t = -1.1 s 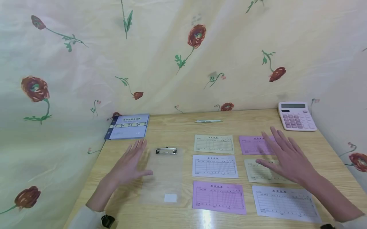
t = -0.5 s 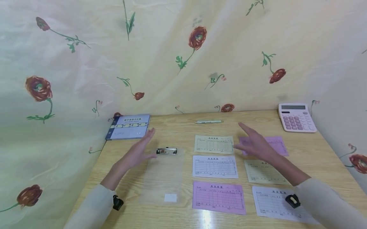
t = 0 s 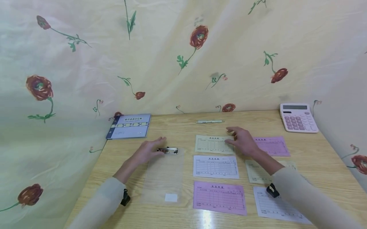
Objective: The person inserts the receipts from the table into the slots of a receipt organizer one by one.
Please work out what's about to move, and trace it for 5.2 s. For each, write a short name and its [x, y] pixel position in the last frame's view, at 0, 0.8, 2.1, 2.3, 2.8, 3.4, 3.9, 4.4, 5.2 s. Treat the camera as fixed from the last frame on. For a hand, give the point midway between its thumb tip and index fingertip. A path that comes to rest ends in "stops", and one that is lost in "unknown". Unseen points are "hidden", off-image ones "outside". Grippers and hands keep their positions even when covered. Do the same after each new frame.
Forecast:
pale yellow receipt: [215, 144] [215, 145] [211, 142] [210, 139] [201, 136] [182, 163] [172, 172] [168, 171] [166, 165]
clear clipboard with metal clip: [163, 176] [163, 176] [163, 176] [163, 176] [163, 176] [163, 176] [163, 176] [158, 191] [157, 182]
right hand: [232, 135] [232, 136] [230, 132] [230, 128] [221, 124] [200, 145] [188, 154] [184, 155] [184, 152]

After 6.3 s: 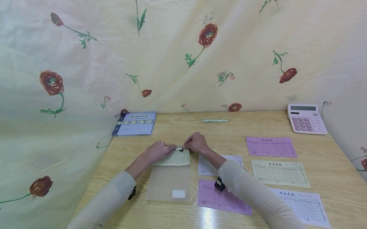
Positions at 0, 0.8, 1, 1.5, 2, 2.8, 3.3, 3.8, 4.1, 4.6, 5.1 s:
white receipt: [213, 167] [213, 167] [213, 167] [213, 167] [213, 167] [213, 167] [213, 167] [213, 167] [213, 167] [213, 167] [229, 173]
right hand: [190, 147] [191, 147] [191, 148] [191, 150] [191, 151] [198, 144] [220, 140] [240, 153] [244, 157] stops

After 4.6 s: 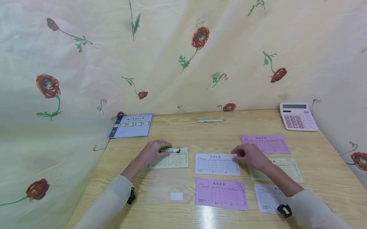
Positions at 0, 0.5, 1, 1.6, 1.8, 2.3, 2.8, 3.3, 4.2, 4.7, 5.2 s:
white receipt: [217, 164] [218, 164] [216, 162] [198, 160] [192, 161] [175, 165] [170, 163] [171, 165] [171, 164] [170, 163] [168, 161]
right hand: [238, 157] [238, 155] [235, 149] [218, 148] [211, 150] [196, 154] [190, 153] [187, 152] stops

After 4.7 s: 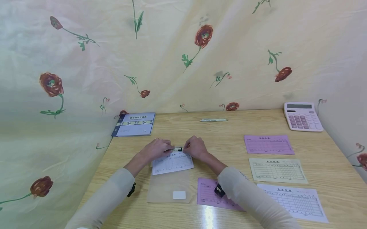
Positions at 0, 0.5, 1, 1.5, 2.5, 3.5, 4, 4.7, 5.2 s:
right hand: [189, 151] [189, 150] [190, 150] [191, 152] [191, 152] [192, 150] [192, 150] [196, 147] [213, 135]

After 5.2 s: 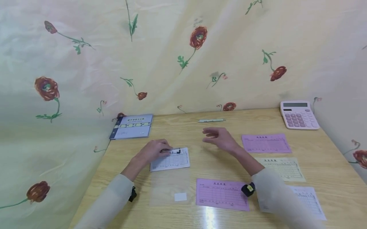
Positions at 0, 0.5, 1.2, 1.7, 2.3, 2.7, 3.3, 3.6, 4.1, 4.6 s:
pink receipt: [222, 194] [222, 194] [222, 194] [222, 194] [220, 190] [214, 189] [185, 172] [176, 172] [172, 169] [170, 169]
clear clipboard with metal clip: [171, 177] [171, 177] [171, 177] [171, 177] [171, 177] [171, 177] [171, 177] [171, 177] [171, 177] [164, 187]
right hand: [210, 135] [233, 158] [243, 185] [243, 188] [243, 183] [237, 177] [211, 160] [199, 158] [193, 155] [190, 153]

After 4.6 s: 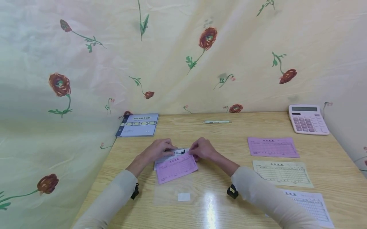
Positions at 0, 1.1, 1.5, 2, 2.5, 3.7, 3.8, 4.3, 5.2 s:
pink receipt: [177, 168] [174, 167] [174, 166] [174, 162] stops
clear clipboard with metal clip: [174, 184] [173, 181] [172, 179] stops
right hand: [195, 153] [193, 154] [193, 153] [194, 152] [194, 152] [197, 154] [199, 152] [210, 143] [266, 129]

